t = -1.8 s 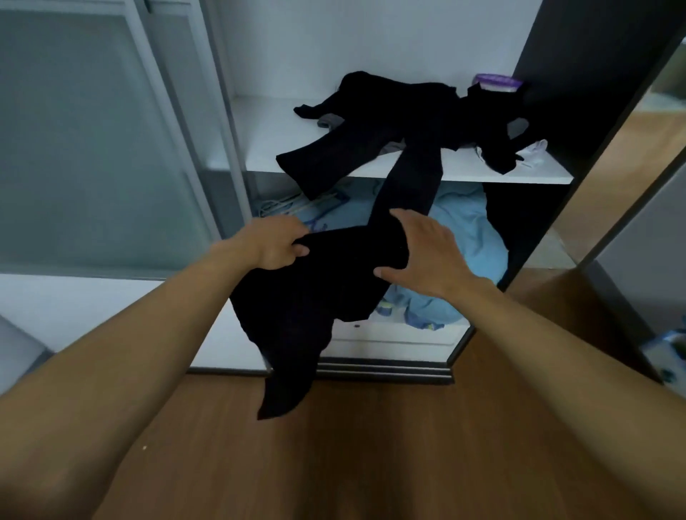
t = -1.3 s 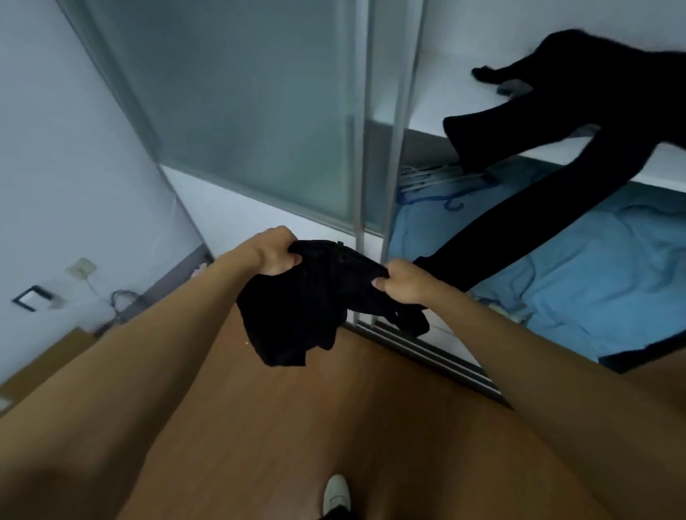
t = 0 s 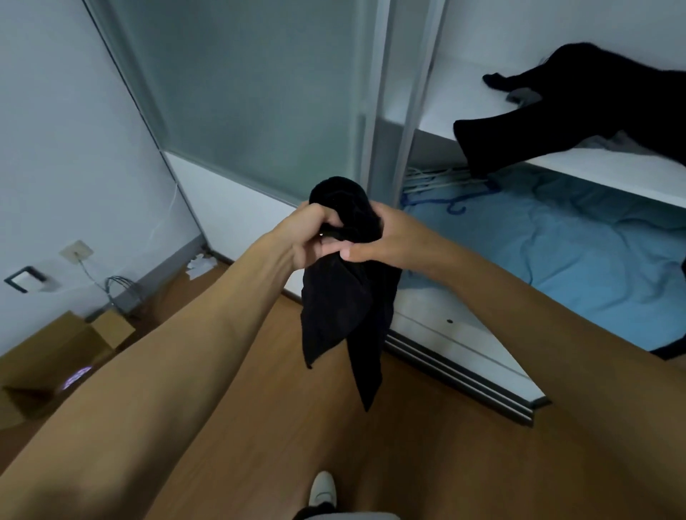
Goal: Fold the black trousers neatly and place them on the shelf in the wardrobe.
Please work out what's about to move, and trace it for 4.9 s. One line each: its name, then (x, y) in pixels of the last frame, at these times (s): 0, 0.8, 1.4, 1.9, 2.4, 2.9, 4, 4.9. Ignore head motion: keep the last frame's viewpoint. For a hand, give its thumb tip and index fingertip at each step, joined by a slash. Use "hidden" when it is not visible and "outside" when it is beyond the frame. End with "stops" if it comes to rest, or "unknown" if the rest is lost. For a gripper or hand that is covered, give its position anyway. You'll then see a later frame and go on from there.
black trousers: (348, 284) (461, 290) (498, 292) (532, 289) (510, 346) (502, 357) (499, 351) (516, 375)
left hand: (337, 229)/(342, 212) (465, 224)/(447, 211) (519, 194)/(497, 200) (517, 219)/(505, 229) (501, 259)/(502, 275) (455, 237)/(453, 249) (504, 266)/(506, 293) (484, 291)/(498, 300)
right hand: (341, 254)/(341, 223) (554, 208)/(550, 195) (584, 239)/(567, 240) (605, 265)/(587, 262) (628, 293)/(591, 293) (603, 319)/(575, 312) (585, 341)/(570, 335) (582, 350)/(566, 346)

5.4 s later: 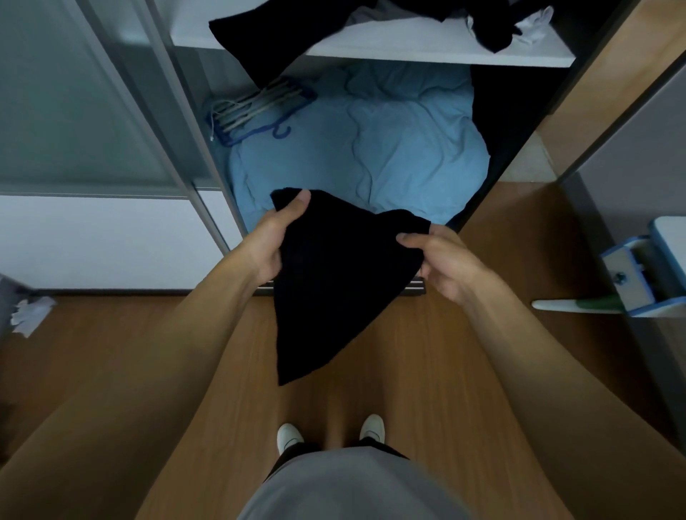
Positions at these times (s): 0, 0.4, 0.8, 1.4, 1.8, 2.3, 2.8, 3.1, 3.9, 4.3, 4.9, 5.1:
black trousers: (334, 273) (333, 277) (346, 273) (340, 275) (347, 293) (348, 282) (339, 291) (339, 296) (334, 299) (345, 307) (339, 293) (340, 281)
left hand: (314, 193)/(324, 205) (302, 210)/(311, 224) (295, 199)/(306, 206) (290, 217)/(298, 217) (296, 229)/(288, 211) (304, 239)/(313, 225) (300, 237)/(311, 224) (305, 237)/(312, 230) (309, 241)/(315, 232) (314, 282)/(310, 252) (311, 242)/(303, 228) (313, 237)/(283, 205)
right hand: (394, 240)/(386, 231) (380, 234)/(373, 230) (394, 228)/(387, 225) (392, 232)/(388, 210) (397, 250)/(397, 218) (384, 254)/(389, 232) (383, 262)/(384, 239) (382, 267)/(380, 247) (368, 272)/(367, 254) (376, 302)/(379, 274) (380, 257)/(381, 267) (375, 246)/(372, 255)

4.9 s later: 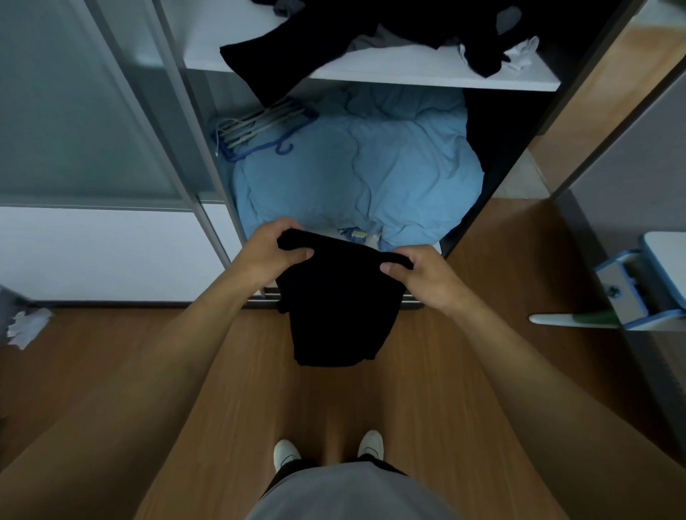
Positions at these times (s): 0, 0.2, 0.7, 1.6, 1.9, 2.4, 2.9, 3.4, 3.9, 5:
black trousers: (340, 300) (341, 288) (370, 287) (335, 242) (350, 253) (360, 256) (365, 261) (357, 276) (357, 305) (337, 294)
left hand: (314, 251)/(306, 238) (316, 246)/(287, 216) (348, 243)/(338, 227) (290, 180)/(274, 176) (275, 233)/(271, 232) (284, 267)/(294, 246) (305, 236)/(329, 249) (333, 242)/(337, 241) (323, 257)/(318, 257) (315, 276)/(312, 250)
right hand: (380, 266)/(380, 275) (375, 254)/(373, 263) (409, 210)/(400, 207) (363, 234)/(356, 229) (390, 215)/(366, 221) (410, 212)/(382, 222) (413, 215)/(384, 223) (399, 230)/(384, 240) (392, 258)/(388, 262) (373, 300)/(377, 264)

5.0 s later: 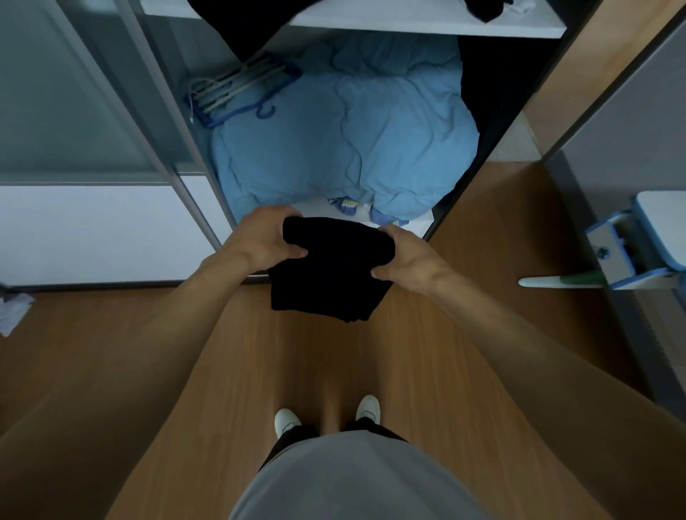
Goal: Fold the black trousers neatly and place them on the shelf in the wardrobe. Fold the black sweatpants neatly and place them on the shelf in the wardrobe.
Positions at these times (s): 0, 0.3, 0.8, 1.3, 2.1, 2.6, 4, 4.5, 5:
black trousers: (332, 268) (328, 274) (311, 225) (328, 100) outside outside outside stops
black pants with white lining: (249, 19) (249, 19) (249, 19) (249, 19) (249, 19) (249, 19) outside outside outside
left hand: (308, 250)/(303, 223) (291, 269)/(286, 223) (278, 219)/(278, 204) (254, 168)/(293, 112) outside outside outside outside outside
right hand: (370, 273)/(373, 236) (365, 249)/(359, 246) (363, 208)/(344, 248) (338, 96)/(323, 96) outside outside outside outside outside

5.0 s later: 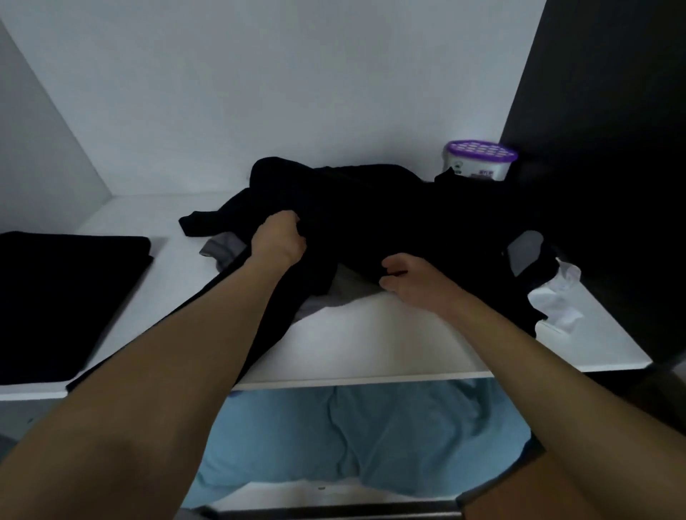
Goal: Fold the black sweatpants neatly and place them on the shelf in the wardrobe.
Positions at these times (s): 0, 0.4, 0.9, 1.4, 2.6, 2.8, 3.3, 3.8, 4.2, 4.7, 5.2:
black pants with white lining: (311, 236) (313, 244) (273, 313) (254, 416) outside outside outside outside outside outside outside
left hand: (299, 235)/(294, 227) (304, 208)/(319, 212) (256, 255)/(272, 295) (216, 376)/(232, 352) (228, 499)/(232, 473) outside outside outside outside outside outside
right hand: (381, 278)/(383, 258) (356, 267)/(372, 241) (317, 345)/(316, 357) (318, 327)/(349, 335) outside outside outside outside outside outside outside

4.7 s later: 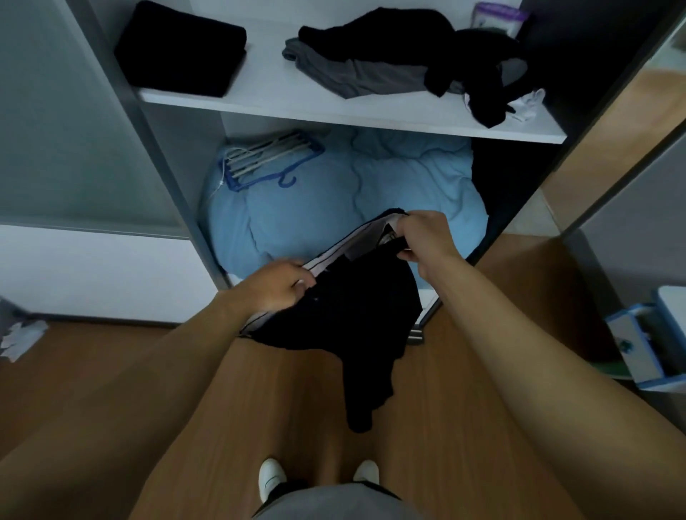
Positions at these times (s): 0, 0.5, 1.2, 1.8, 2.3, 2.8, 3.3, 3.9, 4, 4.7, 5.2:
black pants with white lining: (354, 300) (372, 301) (326, 292) (305, 309) (306, 307) (321, 303) (311, 292) (295, 305) (301, 307) (326, 281) (302, 261)
left hand: (301, 283)/(312, 288) (323, 290)/(324, 281) (320, 232)/(319, 238) (314, 248)/(312, 252) (306, 249)/(305, 224) (324, 243)/(305, 256) (331, 235)/(303, 244) (313, 256)/(286, 253) (314, 253)/(296, 251) (299, 223)/(312, 227) (285, 212)/(296, 210)
right hand: (398, 232)/(392, 227) (420, 226)/(419, 220) (396, 260)/(403, 272) (329, 265)/(341, 275) (342, 257)/(348, 265) (349, 252)/(364, 258) (345, 244)/(347, 233) (345, 250)/(352, 256) (345, 244)/(350, 250) (352, 250)/(371, 264) (355, 264)/(365, 270)

